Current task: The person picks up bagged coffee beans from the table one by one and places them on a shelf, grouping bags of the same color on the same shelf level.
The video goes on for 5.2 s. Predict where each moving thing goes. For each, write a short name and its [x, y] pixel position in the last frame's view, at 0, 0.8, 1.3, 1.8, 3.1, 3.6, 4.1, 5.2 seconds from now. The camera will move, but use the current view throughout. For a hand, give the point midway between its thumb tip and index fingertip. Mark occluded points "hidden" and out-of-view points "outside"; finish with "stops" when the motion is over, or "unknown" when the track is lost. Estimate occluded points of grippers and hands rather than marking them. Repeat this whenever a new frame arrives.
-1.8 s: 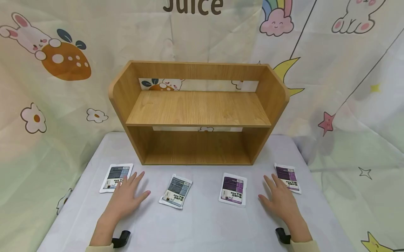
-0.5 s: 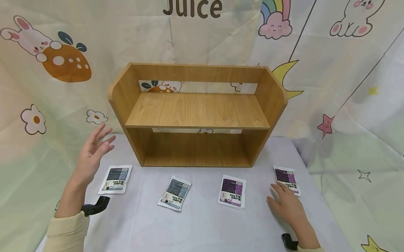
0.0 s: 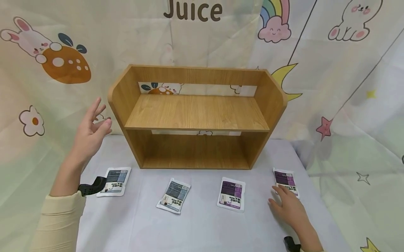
purple and white coffee bag: [286, 183] [286, 183] [286, 183] [285, 183] [283, 182] [281, 181] [277, 179] [263, 159]
left hand: [105, 109] [115, 87] [118, 83] stops
right hand: [274, 196] [288, 187] [292, 182] [292, 179] [284, 181] [280, 181] [276, 178] [262, 157]

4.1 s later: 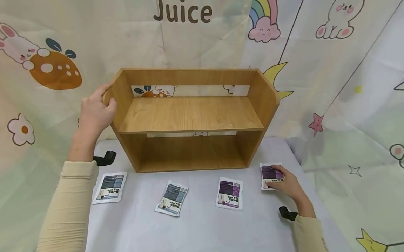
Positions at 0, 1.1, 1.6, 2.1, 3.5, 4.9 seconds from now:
purple and white coffee bag: [272, 176] [258, 157] [242, 139] [212, 125] [160, 105] [161, 111]
right hand: [271, 175] [256, 156] [240, 138] [211, 124] [159, 102] [161, 109]

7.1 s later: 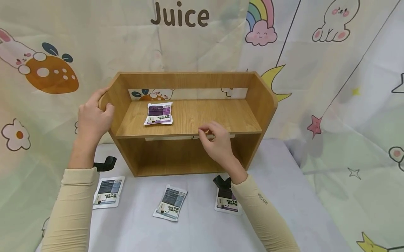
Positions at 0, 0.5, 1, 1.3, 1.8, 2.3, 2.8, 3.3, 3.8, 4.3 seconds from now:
purple and white coffee bag: [228, 197] [228, 197] [228, 197] [228, 197] [228, 197] [226, 199] [224, 199] [223, 198] [221, 186] [221, 169]
right hand: [200, 132] [218, 150] [230, 165] [232, 175] [231, 186] [233, 188] [229, 189] [226, 188] [223, 178] [223, 163]

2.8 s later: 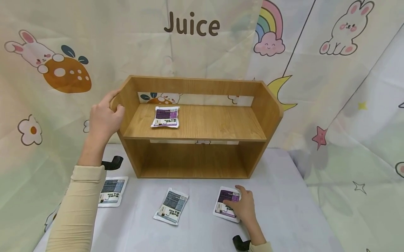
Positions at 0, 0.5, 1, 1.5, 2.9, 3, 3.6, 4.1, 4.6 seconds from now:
purple and white coffee bag: [227, 204] [226, 202] [225, 189] [226, 172] [228, 111] [228, 110] [227, 112] stops
right hand: [231, 194] [228, 194] [227, 183] [227, 168] [228, 105] [227, 103] [226, 106] [225, 107] [226, 109]

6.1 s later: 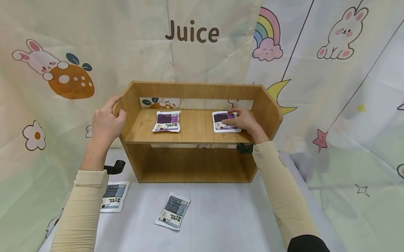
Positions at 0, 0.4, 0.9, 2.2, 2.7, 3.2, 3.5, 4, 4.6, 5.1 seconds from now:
left hand: [122, 100] [121, 100] [121, 100] [121, 100] [121, 100] [122, 100] [122, 101] [121, 101] [118, 112] [150, 169]
right hand: [227, 116] [227, 117] [230, 116] [290, 95] [282, 101] [280, 105] [277, 109] stops

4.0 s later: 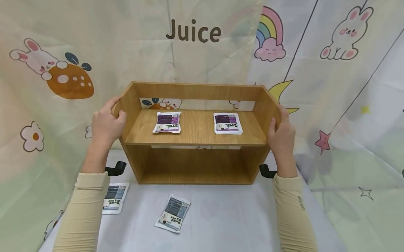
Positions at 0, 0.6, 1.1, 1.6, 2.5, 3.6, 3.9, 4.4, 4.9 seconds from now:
blue-gray and white coffee bag: [173, 213] [173, 213] [173, 213] [173, 213] [174, 214] [171, 193] [168, 185] [170, 174] [169, 169]
left hand: [121, 101] [118, 112] [150, 171] [167, 190] [180, 212] [175, 191] [172, 182] [172, 170] [170, 165]

